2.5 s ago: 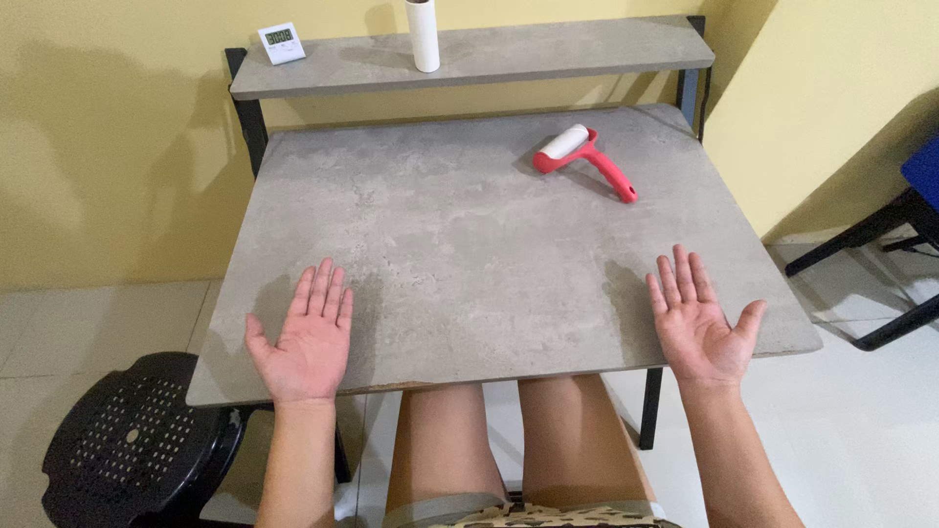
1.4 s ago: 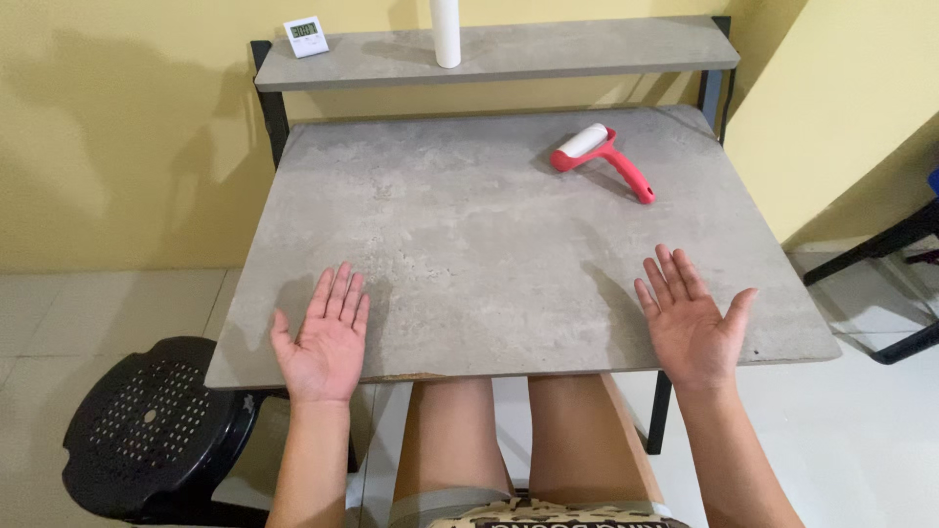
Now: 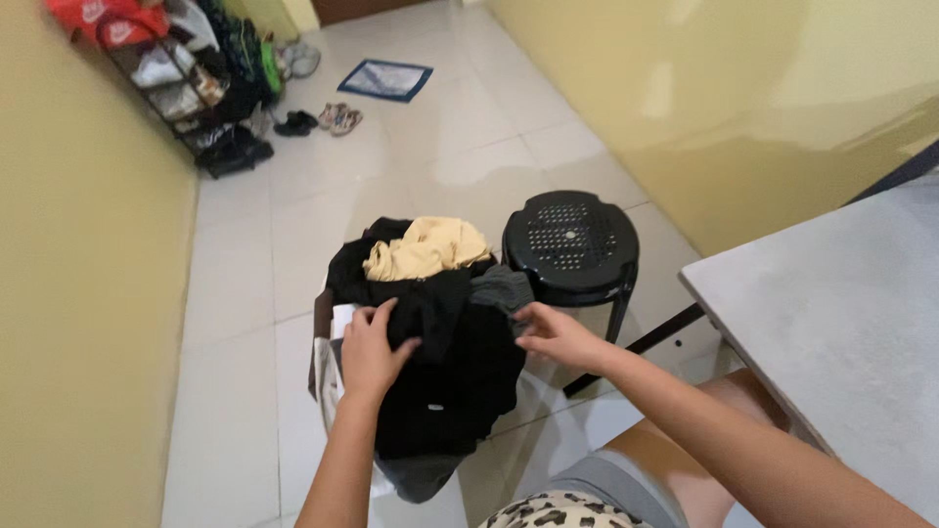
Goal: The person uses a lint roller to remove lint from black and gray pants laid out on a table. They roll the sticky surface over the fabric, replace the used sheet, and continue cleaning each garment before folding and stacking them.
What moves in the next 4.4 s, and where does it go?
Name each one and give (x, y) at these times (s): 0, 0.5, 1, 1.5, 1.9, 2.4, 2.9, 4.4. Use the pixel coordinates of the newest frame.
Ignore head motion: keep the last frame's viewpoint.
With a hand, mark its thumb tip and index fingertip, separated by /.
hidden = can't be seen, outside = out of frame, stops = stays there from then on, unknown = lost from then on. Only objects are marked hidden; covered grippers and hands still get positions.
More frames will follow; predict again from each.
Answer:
black drawstring pants: (443, 393) (443, 393) (445, 377) (585, 298) (907, 368) outside outside hidden
crumpled black garment: (411, 296) (413, 283) (412, 255) (412, 255) (412, 255) (412, 255) (412, 255) hidden
left hand: (414, 343)/(391, 303) (429, 282)/(422, 255) (424, 328)/(414, 300) (551, 330)/(555, 272) (793, 234)/(805, 218) outside (912, 527)/outside unknown
right hand: (519, 341)/(514, 320) (434, 297)/(453, 249) (497, 356)/(512, 332) (652, 199)/(633, 207) outside outside outside unknown

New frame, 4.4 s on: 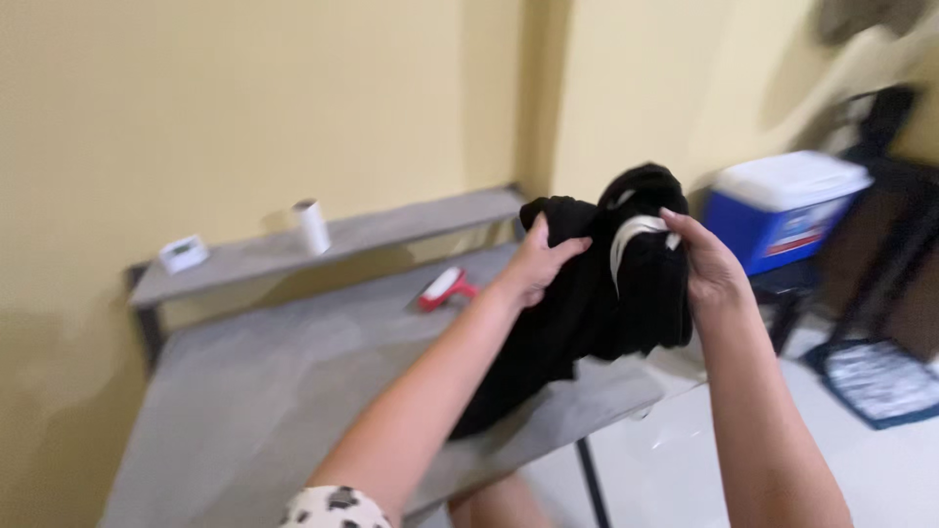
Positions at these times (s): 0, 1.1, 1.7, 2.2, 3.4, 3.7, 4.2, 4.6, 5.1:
black drawstring pants: (587, 293) (413, 416) (401, 413) (404, 403) (383, 384) (411, 403) (414, 387) (354, 375) (341, 386)
red lint roller: (450, 289) (450, 289) (432, 305) (517, 280) (576, 311) (620, 350) (594, 257) (458, 354) (338, 394)
left hand: (589, 240)/(579, 211) (182, 437)/(177, 453) (189, 442)/(149, 442) (183, 419)/(154, 397) (190, 427)/(133, 449) (197, 461)/(144, 490) (139, 469)/(104, 477) (158, 488)/(110, 519) (153, 502)/(125, 482)
right hand: (665, 210)/(650, 215) (444, 297)/(442, 299) (435, 314)/(439, 313) (524, 290)/(526, 275) (589, 319)/(587, 312) (625, 360)/(621, 345) (612, 266)/(616, 248) (471, 356)/(468, 348) (352, 412)/(348, 392)

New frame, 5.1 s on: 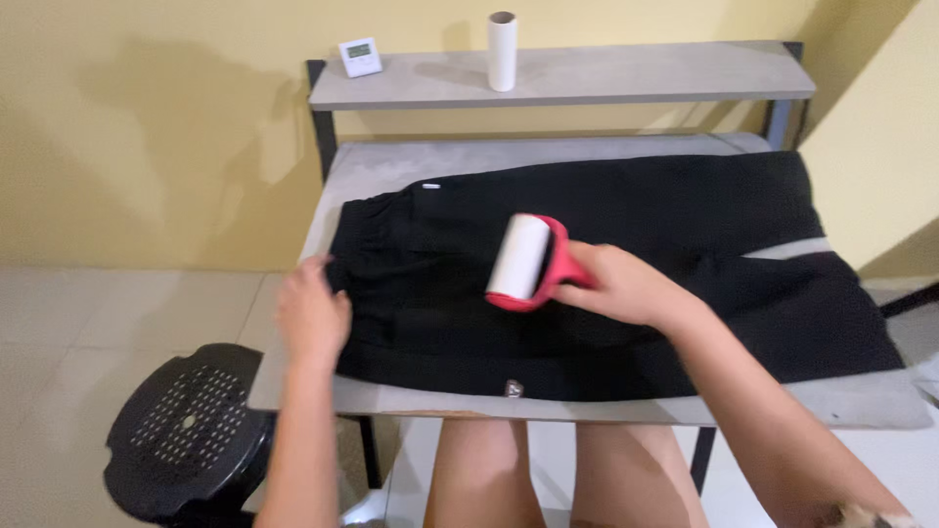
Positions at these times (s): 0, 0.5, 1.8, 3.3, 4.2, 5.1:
red lint roller: (540, 265) (472, 282) (425, 294) (563, 198) (606, 212) (629, 205)
left hand: (344, 292)/(323, 266) (374, 297)/(367, 270) (334, 289)/(321, 281) (396, 239)/(394, 214) stops
right hand: (555, 295)/(552, 268) (476, 272)/(493, 265) (451, 293)/(436, 281) (598, 196)/(584, 176) (629, 208)/(620, 196) (648, 199)/(638, 181)

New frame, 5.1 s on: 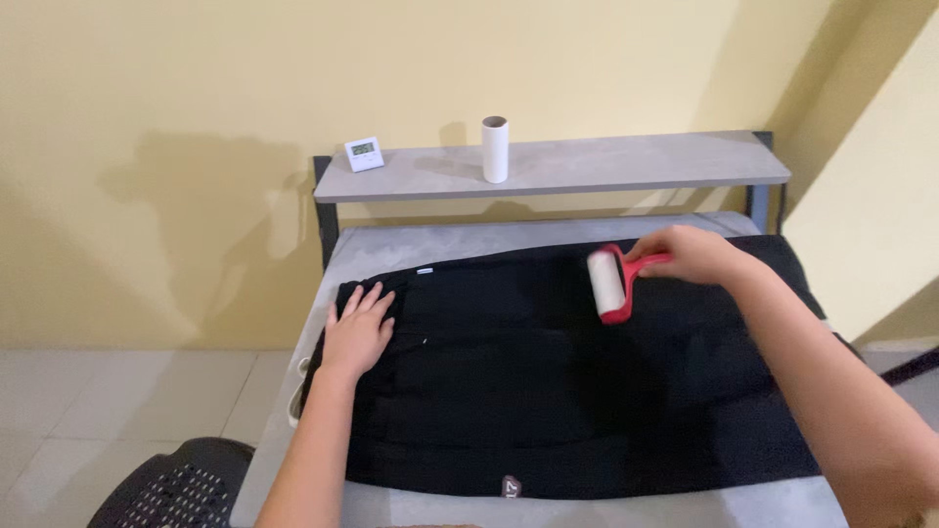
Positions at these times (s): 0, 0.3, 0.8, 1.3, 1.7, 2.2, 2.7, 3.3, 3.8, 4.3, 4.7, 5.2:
red lint roller: (619, 280) (588, 290) (566, 335) (571, 333) (595, 343) (554, 358) (557, 364) (560, 370) stops
left hand: (389, 321)/(390, 292) (476, 302)/(475, 290) (558, 355)/(530, 325) (564, 358)/(530, 320) (588, 385)/(560, 329) (580, 382)/(564, 330) (582, 387)/(571, 340) (582, 394)/(571, 346) (581, 392)/(570, 347) (582, 397)/(574, 354) (577, 395)/(568, 349) (574, 397)/(568, 355)
right hand: (637, 275)/(626, 257) (617, 320)/(615, 290) (592, 372)/(595, 346) (606, 349)/(631, 300) (619, 362)/(630, 334) (598, 372)/(600, 354) (591, 371)/(592, 352) (594, 375)/(599, 364) (592, 376)/(599, 371) (592, 378)/(595, 371) (590, 382)/(597, 367) (588, 383)/(595, 378)

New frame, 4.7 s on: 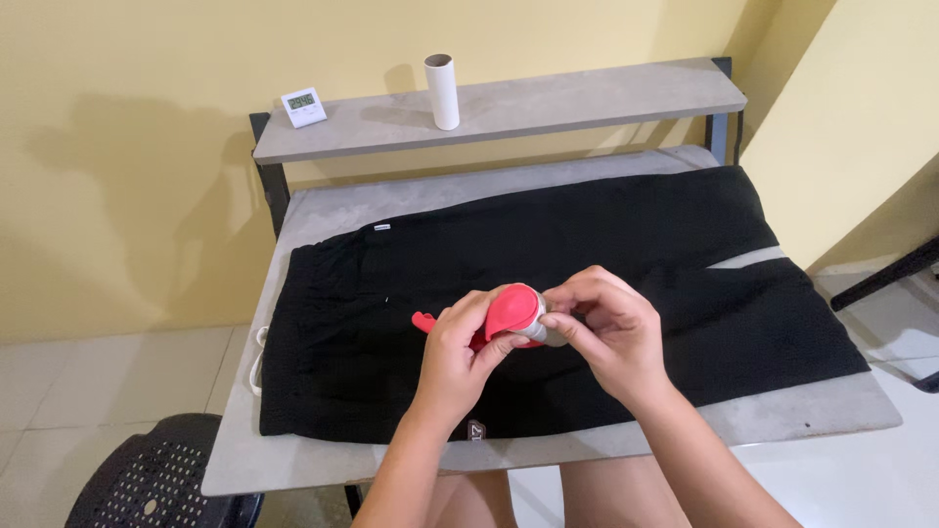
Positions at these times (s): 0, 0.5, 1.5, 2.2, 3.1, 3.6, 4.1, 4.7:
red lint roller: (512, 315) (510, 319) (510, 319) (509, 314) (526, 329) (497, 342) (441, 338) (483, 306)
used white adhesive sheet: hidden hidden hidden (546, 319) (551, 315) (565, 321) (640, 291) (656, 372)
left hand: (530, 335)/(520, 291) (528, 338)/(520, 297) (528, 338)/(516, 297) (529, 325)/(506, 284) (509, 349)/(498, 345) (460, 341)/(465, 355) (404, 340)/(407, 358) (453, 313)/(463, 324)
right hand: (545, 322)/(550, 307) (543, 324)/(549, 318) (541, 322)/(556, 313) (557, 303)/(557, 303) (562, 288)/(564, 295) (615, 294)/(622, 307) (737, 296)/(734, 305) (630, 358)/(646, 342)

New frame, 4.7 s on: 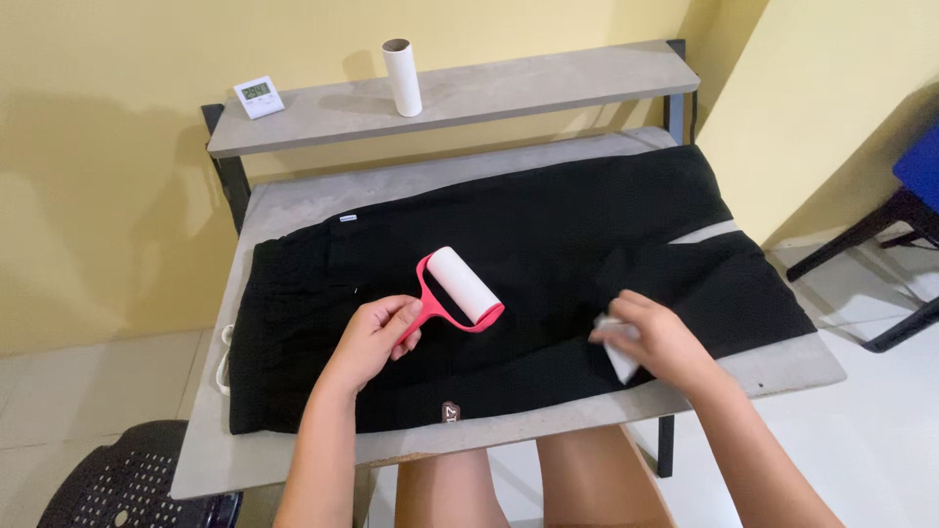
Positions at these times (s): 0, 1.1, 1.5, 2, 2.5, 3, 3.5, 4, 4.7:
red lint roller: (449, 295) (356, 116) (389, 134) (393, 175) (366, 235) (513, 209) (431, 192) (551, 190) (468, 220)
used white adhesive sheet: (619, 349) (516, 60) (507, 45) stops
left hand: (419, 304)/(431, 315) (357, 145)/(365, 137) (412, 175)/(403, 159) (317, 262)/(320, 239) (310, 278)/(306, 253) (307, 283)/(302, 257) (382, 243)/(359, 209) (377, 253)/(353, 216) (392, 282)/(349, 214)
right hand: (595, 337)/(610, 321) (511, 66)/(523, 40) (457, 138)/(448, 152) (420, 174)/(422, 181) (377, 221)/(393, 216) (522, 192)/(532, 186) (447, 174)/(458, 174) (570, 172)/(584, 171) (485, 204)/(497, 206)

